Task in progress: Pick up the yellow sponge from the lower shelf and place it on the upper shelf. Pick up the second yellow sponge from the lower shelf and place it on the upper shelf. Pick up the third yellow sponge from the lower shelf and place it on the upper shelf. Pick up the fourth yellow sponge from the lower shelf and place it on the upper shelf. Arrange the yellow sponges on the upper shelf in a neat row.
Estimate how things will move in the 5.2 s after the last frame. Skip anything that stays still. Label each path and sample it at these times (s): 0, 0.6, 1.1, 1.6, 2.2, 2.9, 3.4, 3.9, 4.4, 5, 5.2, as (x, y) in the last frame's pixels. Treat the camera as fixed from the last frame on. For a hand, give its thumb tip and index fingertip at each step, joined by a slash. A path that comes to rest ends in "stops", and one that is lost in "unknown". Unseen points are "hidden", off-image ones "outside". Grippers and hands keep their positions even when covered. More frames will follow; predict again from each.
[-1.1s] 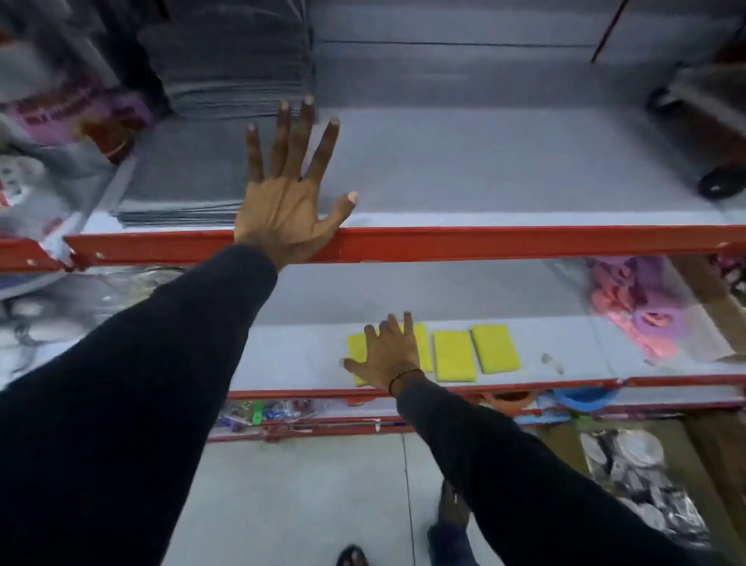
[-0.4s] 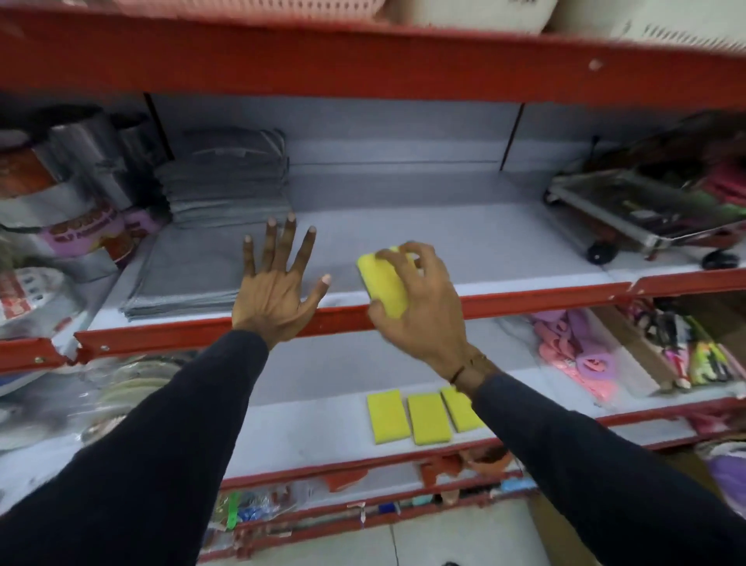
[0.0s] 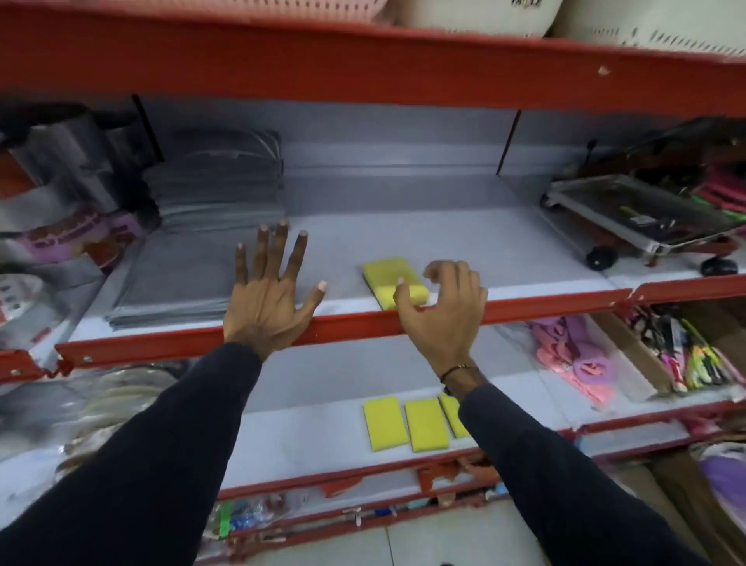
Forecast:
yellow sponge: (385, 422) (335, 424) (453, 260) (451, 278) (451, 278) (451, 278) (451, 278) (451, 278) (449, 279) (439, 287) (439, 287)
yellow sponge: (425, 424) (425, 424) (425, 424) (421, 415) (444, 325) (505, 277) (505, 277) (505, 277) (505, 277) (490, 275) (502, 278)
yellow sponge: (455, 414) (455, 414) (455, 414) (455, 414) (455, 414) (464, 406) (512, 342) (554, 271) (562, 275) stops
left hand: (321, 283)/(297, 230) (322, 280)/(296, 229) (320, 284)/(294, 230) (321, 283)/(295, 231) (319, 286)/(292, 234) (320, 286)/(298, 237) (319, 287)/(300, 236) (377, 285)/(350, 257) (430, 335)/(399, 290) (432, 345)/(400, 291) (434, 352)/(400, 297)
right hand: (405, 281)/(425, 277) (341, 451)/(338, 417) (438, 279)/(466, 247) (407, 414)/(433, 397) (442, 352)/(455, 311) (457, 410)/(482, 387) (505, 371)/(518, 332) (548, 268)/(559, 281) (481, 306)/(455, 288) (513, 295)/(485, 270) (538, 309)/(516, 294)

